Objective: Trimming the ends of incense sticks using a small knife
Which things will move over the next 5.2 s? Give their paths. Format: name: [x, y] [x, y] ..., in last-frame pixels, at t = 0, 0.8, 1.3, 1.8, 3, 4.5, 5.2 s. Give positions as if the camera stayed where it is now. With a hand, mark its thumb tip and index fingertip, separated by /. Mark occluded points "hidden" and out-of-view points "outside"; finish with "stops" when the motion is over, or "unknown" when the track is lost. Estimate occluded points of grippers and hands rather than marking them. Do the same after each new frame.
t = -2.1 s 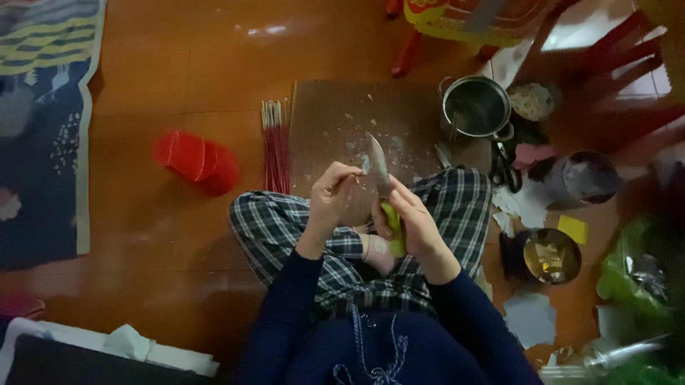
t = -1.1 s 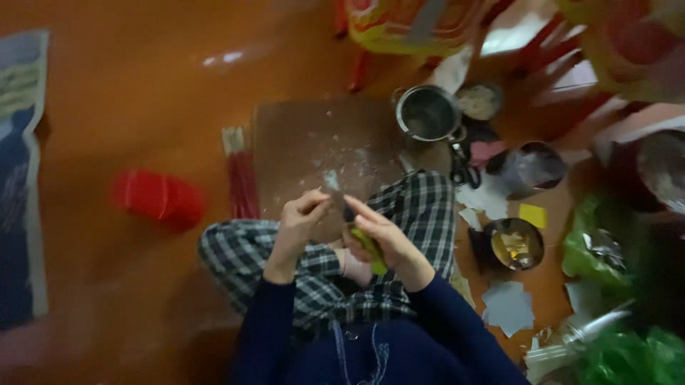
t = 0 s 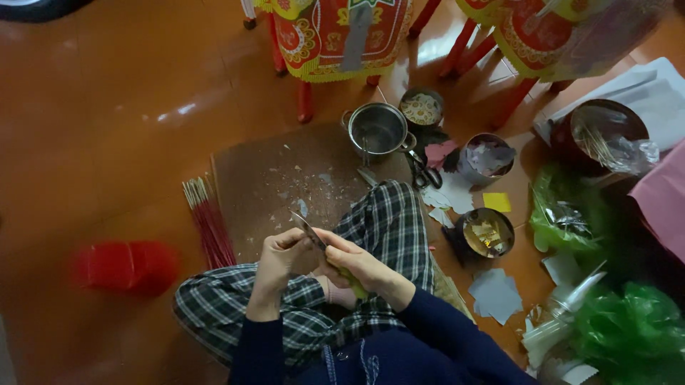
small knife with yellow-green handle: [326, 252] [324, 255] [327, 249] [327, 250] [314, 255] [338, 203] [329, 201]
thin red incense stick: [314, 238] [319, 236] [330, 223] [333, 219] [303, 239] [329, 202] hidden
left hand: [322, 240]/[318, 247] [311, 244]/[309, 247] [310, 241]/[311, 248] [310, 243]/[310, 249] [298, 239]/[299, 233] [212, 238]/[208, 237] [232, 235]/[224, 238]
right hand: [326, 251]/[311, 231] [324, 254]/[307, 239] [330, 243]/[310, 229] [328, 242]/[308, 229] [314, 252]/[303, 238] [329, 208]/[330, 209] [323, 205]/[322, 200]

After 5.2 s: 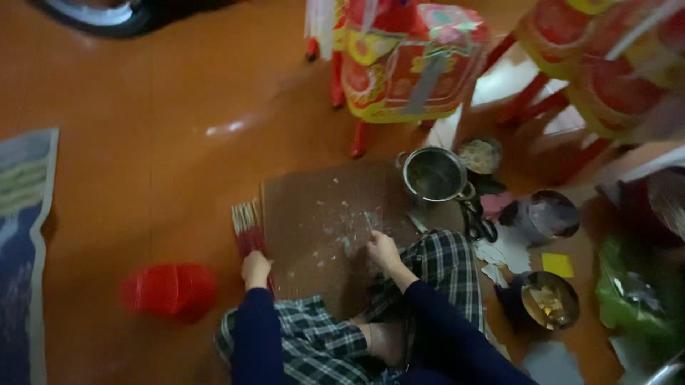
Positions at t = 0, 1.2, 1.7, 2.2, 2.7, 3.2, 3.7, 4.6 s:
small knife with yellow-green handle: [375, 237] [372, 268] [368, 262] [366, 264] [361, 295] [363, 287] [366, 279] [353, 287]
thin red incense stick: hidden [332, 221] [334, 221] [325, 219] [306, 282] [309, 272] [336, 272] [335, 269]
left hand: [272, 261]/[263, 262] [348, 272]/[346, 250] outside outside [257, 257]/[259, 238] [262, 252]/[268, 244] [314, 252]/[317, 246] [329, 262]/[334, 259]
right hand: [369, 242]/[368, 235] [357, 273]/[358, 273] [352, 266]/[354, 267] [351, 271]/[353, 270] [347, 306]/[351, 307] [347, 300]/[349, 298] [362, 269]/[348, 266] [348, 280]/[334, 258]

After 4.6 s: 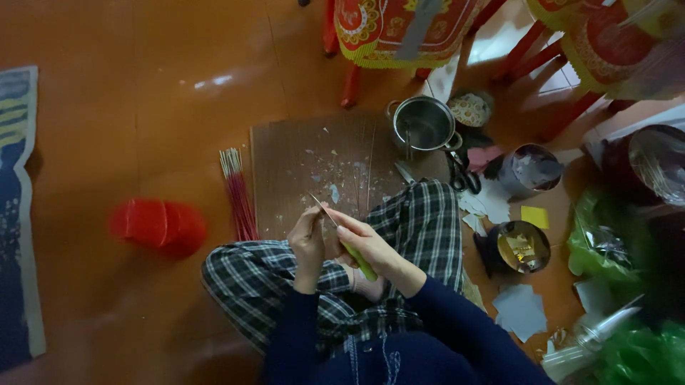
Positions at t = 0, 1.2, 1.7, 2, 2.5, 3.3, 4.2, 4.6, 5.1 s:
small knife with yellow-green handle: [342, 236] [341, 237] [340, 235] [340, 233] [339, 235] [335, 233] [366, 256] [370, 257] [364, 266]
thin red incense stick: [325, 219] [322, 220] [321, 218] [322, 215] [318, 213] [315, 214] [345, 242] [347, 243] [344, 256]
left hand: [320, 213]/[325, 210] [318, 218]/[322, 211] [317, 215]/[321, 212] [316, 217]/[321, 211] [314, 214]/[318, 212] [315, 214]/[318, 209] [345, 244]/[341, 240] [349, 247]/[345, 244] [345, 259]/[339, 258]
right hand: [338, 230]/[325, 209] [339, 228]/[322, 210] [338, 227]/[323, 209] [337, 228]/[322, 208] [335, 227]/[319, 212] [329, 225]/[315, 205] [373, 256]/[341, 242] [376, 257]/[342, 246] [374, 264]/[343, 262]

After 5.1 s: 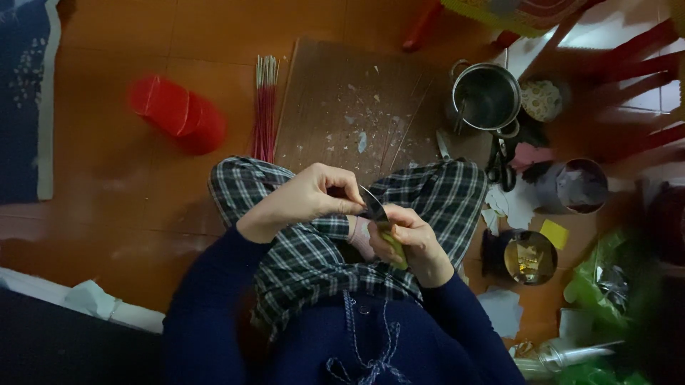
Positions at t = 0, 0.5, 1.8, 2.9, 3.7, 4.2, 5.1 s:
small knife with yellow-green handle: [383, 227] [373, 222] [386, 218] [382, 209] [377, 178] [366, 195] [399, 161]
thin red incense stick: [366, 211] [361, 210] [378, 213] [376, 206] [383, 185] [317, 159] hidden
left hand: [367, 214]/[361, 210] [361, 214]/[356, 213] [379, 219]/[374, 215] [376, 210]/[374, 214] [379, 189]/[379, 174] [306, 166]/[306, 166] [262, 128]/[263, 127]
right hand: [394, 229]/[363, 216] [384, 223]/[371, 212] [395, 216]/[382, 196] [393, 209]/[361, 197] [379, 187]/[362, 183] [362, 182]/[355, 169] [390, 160]/[384, 165]

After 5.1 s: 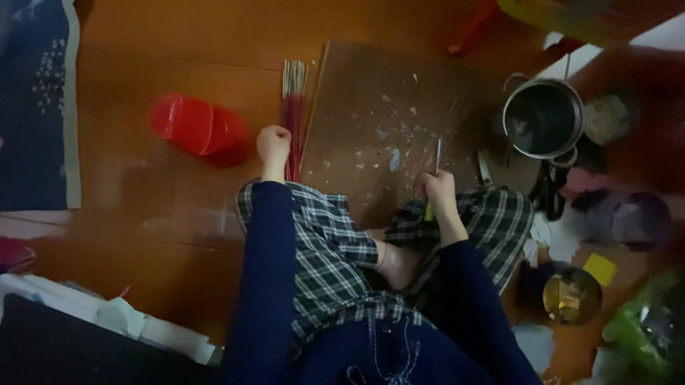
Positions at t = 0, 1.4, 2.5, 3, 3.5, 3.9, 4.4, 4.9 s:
small knife with yellow-green handle: [435, 176] [392, 190] [419, 241] [419, 239] [413, 236] [410, 236] [408, 239] [407, 242]
thin red incense stick: hidden [357, 143] [401, 207] [401, 199] [396, 201] [397, 203] [393, 207] [393, 208]
left hand: [288, 134]/[289, 133] [363, 160]/[363, 161] [403, 201]/[412, 199] [396, 197]/[408, 187] [393, 204]/[407, 196] [394, 205]/[404, 197] [396, 208]/[404, 203] [393, 210]/[401, 204]
right hand: [424, 175]/[418, 180] [381, 195]/[380, 197] [424, 234]/[405, 203] [423, 231]/[405, 203] [413, 228]/[405, 199] [408, 229]/[399, 200] [409, 229]/[396, 209] [408, 228]/[398, 213]

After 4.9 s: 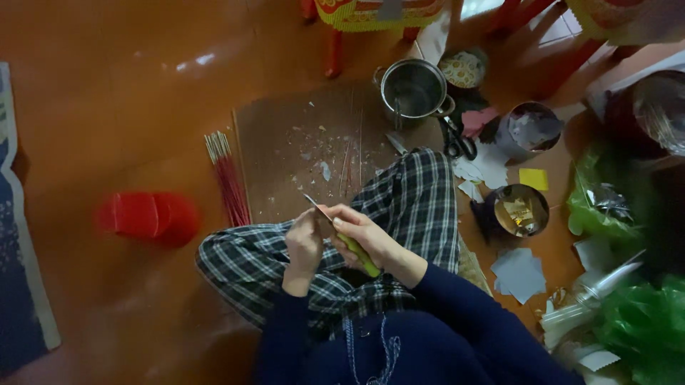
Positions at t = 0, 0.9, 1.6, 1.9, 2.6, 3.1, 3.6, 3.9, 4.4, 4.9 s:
small knife with yellow-green handle: [340, 234] [334, 235] [326, 235] [323, 240] [342, 229] [338, 240] [342, 232] [353, 212] [367, 164] [356, 159]
thin red incense stick: [318, 214] [313, 222] [309, 220] [302, 224] [224, 206] [289, 218] [302, 211] [348, 193] hidden hidden
left hand: [321, 215]/[325, 209] [319, 224]/[321, 216] [313, 219]/[313, 219] [301, 220]/[293, 210] [235, 205]/[243, 207] [266, 202]/[275, 201] [303, 217]/[307, 220] [246, 204]/[249, 204] [234, 192]/[218, 190] [243, 195]/[217, 184]
right hand: [335, 222]/[322, 215] [327, 224]/[315, 212] [320, 224]/[309, 211] [313, 227]/[300, 216] [327, 216]/[334, 226] [324, 249]/[334, 254] [325, 240]/[339, 246] [336, 214]/[347, 220] [355, 165]/[356, 167] [343, 159]/[354, 145]

